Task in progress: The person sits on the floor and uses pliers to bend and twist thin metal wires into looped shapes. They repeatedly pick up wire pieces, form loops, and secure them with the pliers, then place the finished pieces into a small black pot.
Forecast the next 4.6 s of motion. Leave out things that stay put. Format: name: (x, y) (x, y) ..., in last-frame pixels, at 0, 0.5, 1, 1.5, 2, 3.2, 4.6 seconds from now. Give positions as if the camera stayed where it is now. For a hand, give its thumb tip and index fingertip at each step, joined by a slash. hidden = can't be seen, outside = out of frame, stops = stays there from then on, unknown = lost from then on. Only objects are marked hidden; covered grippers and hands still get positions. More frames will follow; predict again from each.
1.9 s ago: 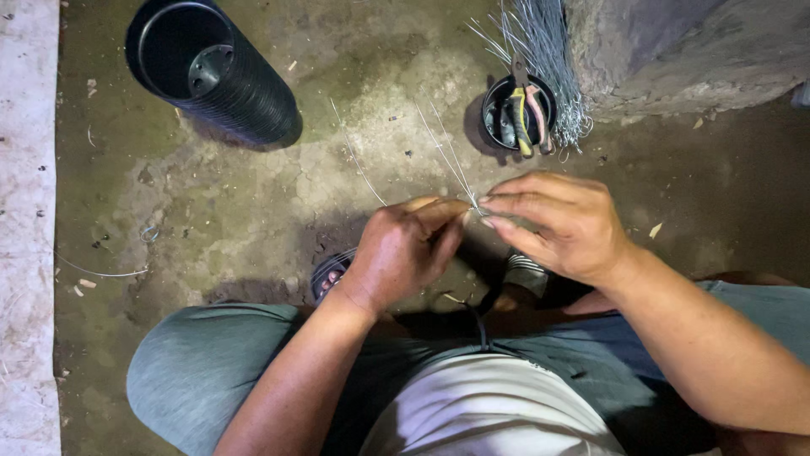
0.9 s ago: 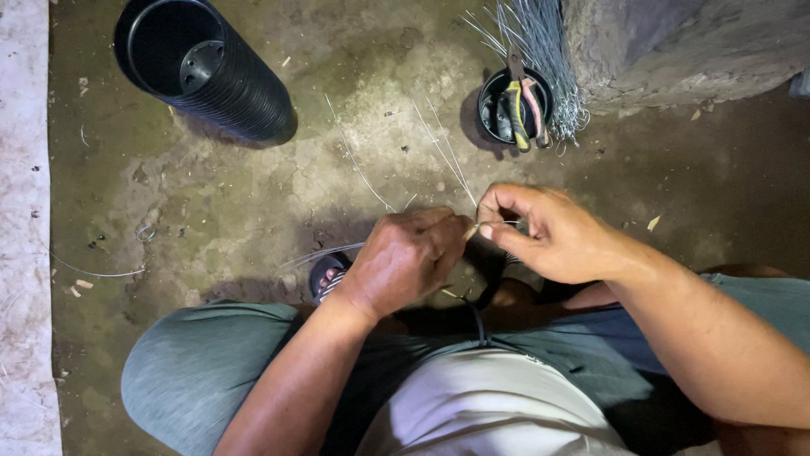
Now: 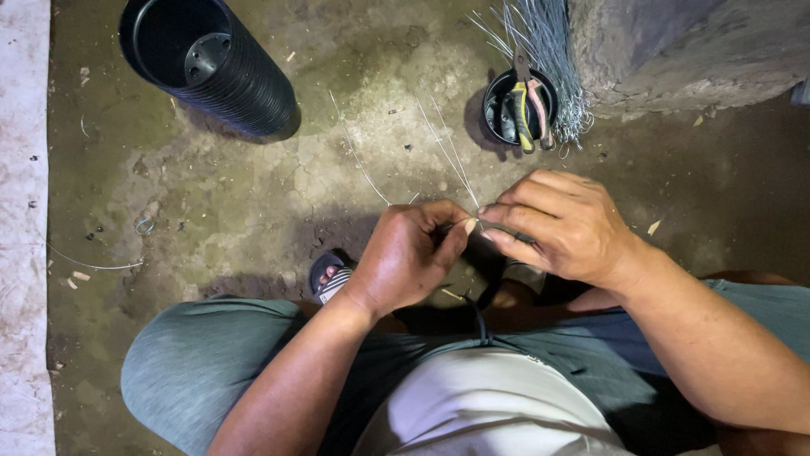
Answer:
bunch of thin wires with hooked end: (476, 220) (488, 233) (428, 240) (406, 238) (410, 231) (401, 241) (448, 185)
left hand: (466, 231)/(469, 229) (480, 246)/(479, 236) (466, 256)/(476, 238) (462, 270)/(480, 252) (458, 249)/(467, 229) (461, 274)/(480, 254) (418, 195)/(416, 191)
right hand: (489, 236)/(492, 218) (495, 227)/(500, 236) (507, 233)/(502, 236) (503, 233)/(502, 240) (498, 236)/(499, 215) (506, 255)/(511, 246) (518, 200)/(521, 193)

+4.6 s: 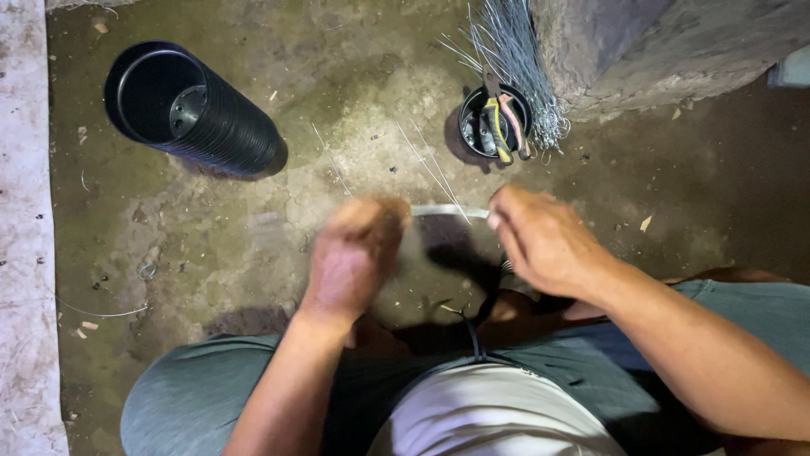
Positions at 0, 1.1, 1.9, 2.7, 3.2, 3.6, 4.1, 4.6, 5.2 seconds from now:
pliers with yellow and pink handles: (499, 113) (499, 113) (500, 109) (474, 180) (452, 234) (446, 239) stops
bunch of thin wires with hooked end: (424, 210) (505, 143) (460, 124) (427, 117) (440, 130) (443, 142) (444, 135) (449, 114) (455, 113)
left hand: (397, 222)/(395, 219) (455, 234)/(465, 240) (402, 206)/(397, 198) (366, 214)/(351, 191) (379, 234)/(365, 196) (375, 234)/(371, 195) (379, 222)/(379, 206) (377, 217)/(379, 212) (384, 212)/(390, 214)
right hand: (493, 219)/(496, 212) (472, 206)/(465, 214) (495, 156)/(524, 119) (495, 216)/(505, 217) (480, 270)/(470, 258) (474, 274)/(465, 259) (471, 274)/(469, 257) stops

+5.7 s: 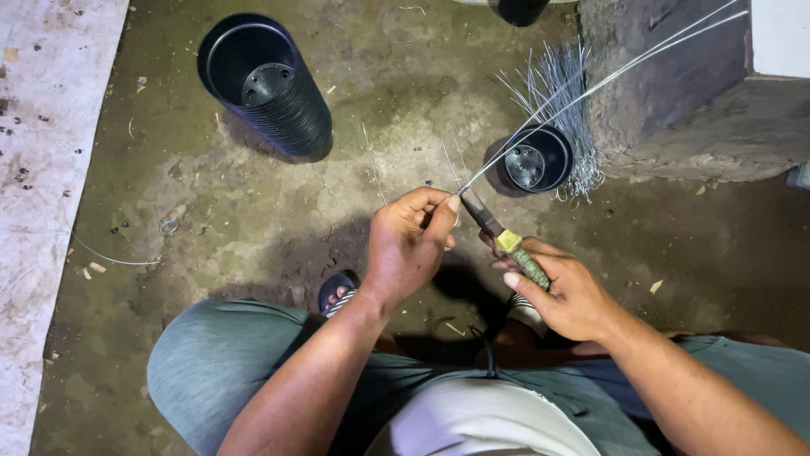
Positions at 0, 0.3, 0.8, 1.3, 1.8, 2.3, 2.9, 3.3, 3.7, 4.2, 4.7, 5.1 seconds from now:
pliers with yellow and pink handles: (506, 239) (508, 242) (512, 245) (510, 249) (512, 253) (515, 255) (507, 242) (510, 241) (507, 244) stops
bunch of thin wires with hooked end: (544, 123) (539, 126) (534, 124) (537, 133) (541, 137) (548, 141) (565, 144) (535, 127) (540, 139) (540, 138) (531, 138) (521, 130)
left hand: (456, 203)/(461, 210) (456, 202)/(460, 214) (453, 206)/(465, 217) (452, 209)/(464, 219) (456, 211)/(467, 224) (456, 214)/(470, 227) (462, 212)/(453, 177) (446, 224)/(449, 181) (445, 226)/(453, 182) (444, 227)/(449, 189) (447, 221)/(451, 205) (450, 217)/(458, 206)

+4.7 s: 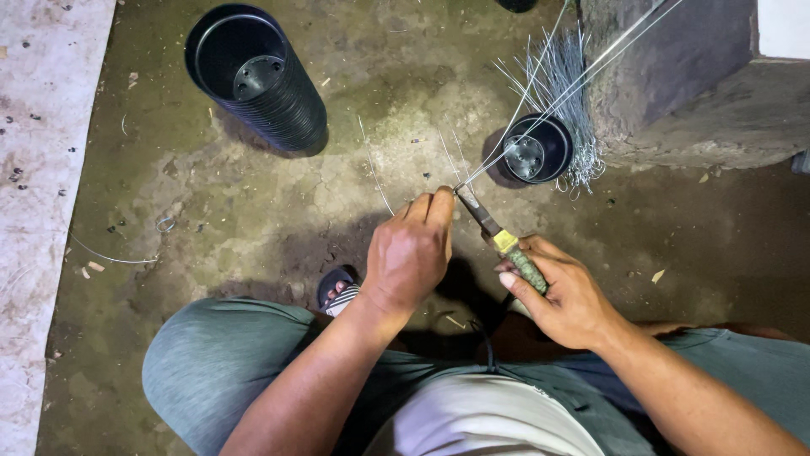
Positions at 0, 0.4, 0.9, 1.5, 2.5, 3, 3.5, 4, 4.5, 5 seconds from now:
pliers with yellow and pink handles: (502, 241) (505, 244) (507, 244) (507, 246) (513, 238) (520, 218) (538, 162) (523, 150) (504, 211) (494, 226)
bunch of thin wires with hooked end: (528, 129) (517, 122) (510, 123) (499, 130) (487, 144) (472, 123) (468, 97) (461, 93) (464, 93) (477, 94)
left hand: (443, 216)/(447, 201) (446, 213)/(453, 201) (456, 204)/(459, 214) (453, 205)/(464, 219) (451, 203)/(467, 214) (440, 200)/(456, 190) (447, 198)/(460, 196) (442, 189)/(447, 176) (422, 190)/(424, 174) (425, 195)/(426, 182)
right hand: (506, 280)/(504, 269) (507, 283)/(508, 275) (509, 284)/(509, 273) (510, 287)/(499, 271) (518, 282)/(502, 267) (523, 252)/(535, 255) (540, 186)/(554, 180) (518, 172)/(524, 179) (506, 251)/(495, 239) (500, 265)/(488, 246)

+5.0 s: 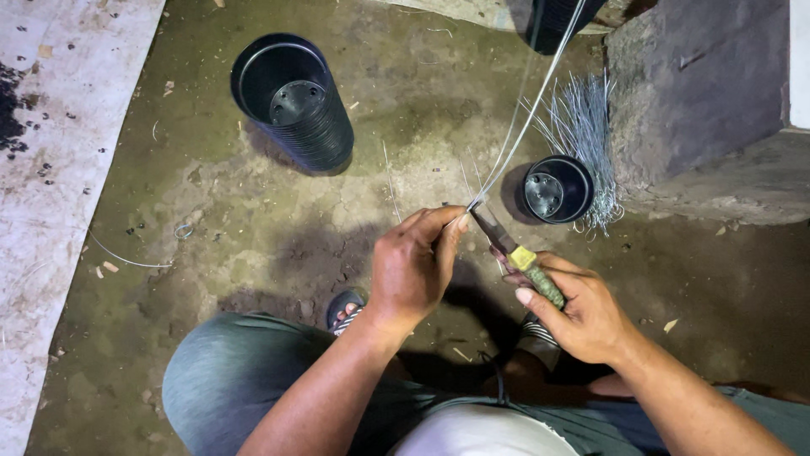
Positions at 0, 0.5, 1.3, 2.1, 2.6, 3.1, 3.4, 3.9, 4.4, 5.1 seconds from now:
pliers with yellow and pink handles: (519, 257) (518, 258) (517, 261) (515, 262) (514, 264) (506, 247) (538, 206) (556, 173) (563, 182) (563, 182)
bunch of thin wires with hooked end: (520, 133) (523, 136) (514, 138) (512, 141) (509, 142) (469, 168) (466, 154) (534, 178) (525, 154) (526, 162)
left hand: (460, 223)/(462, 211) (459, 224)/(462, 210) (459, 222)/(464, 218) (463, 222)/(467, 215) (461, 222)/(468, 216) (450, 209)/(459, 207) (430, 202)/(449, 196) (479, 229)/(486, 230) (475, 218)/(481, 215) (474, 226)/(480, 225)
right hand: (523, 296)/(512, 276) (523, 298)/(515, 284) (519, 303)/(518, 284) (517, 302)/(514, 287) (514, 305)/(509, 290) (508, 287)/(501, 273) (539, 229)/(541, 227) (545, 191)/(568, 177) (513, 199)/(492, 183) (495, 188)/(482, 180)

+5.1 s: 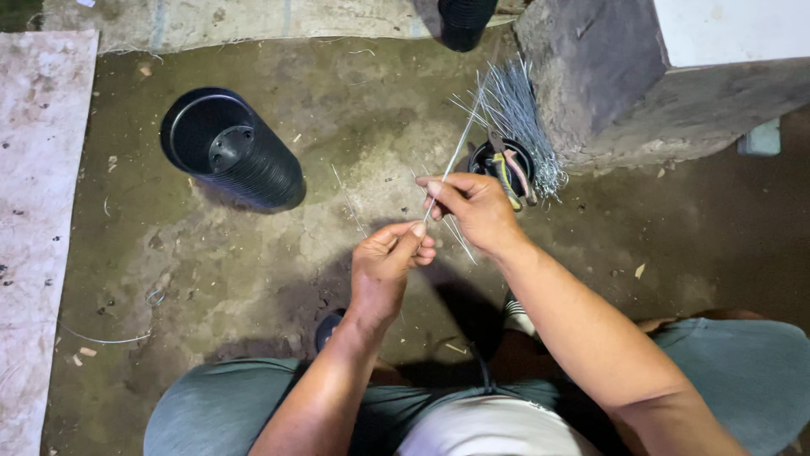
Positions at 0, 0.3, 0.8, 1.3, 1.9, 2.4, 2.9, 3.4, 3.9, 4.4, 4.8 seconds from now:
bunch of thin wires with hooked end: (453, 158) (453, 154) (552, 92) hidden hidden hidden hidden hidden hidden hidden hidden
thin bent wire strands with curved end: (356, 215) (356, 215) (356, 215) (356, 215) (356, 215) (372, 216) (353, 256) (338, 271) (325, 267) (387, 224) (371, 235)
thin V-shaped wire: (451, 224) (451, 224) (451, 224) (451, 224) (451, 224) (451, 224) (451, 224) (451, 224) (439, 206) (412, 161) (356, 194)
left hand: (418, 230)/(426, 227) (421, 231)/(425, 224) (413, 234)/(392, 204) (358, 203)/(344, 186) (356, 199)/(346, 181) (392, 211)/(380, 195) (405, 292)/(404, 262) (416, 285)/(417, 275) (417, 257)/(413, 264) (407, 222)/(389, 208) (397, 222)/(397, 219)
right hand: (431, 189)/(419, 184) (436, 179)/(424, 174) (559, 114)/(563, 111) (508, 261)/(517, 253) (421, 280)/(424, 275) (405, 281)/(404, 264) (441, 284)/(434, 285) (460, 247)/(469, 227) (460, 243)/(468, 244) (443, 236)/(437, 228) (418, 244)/(412, 234)

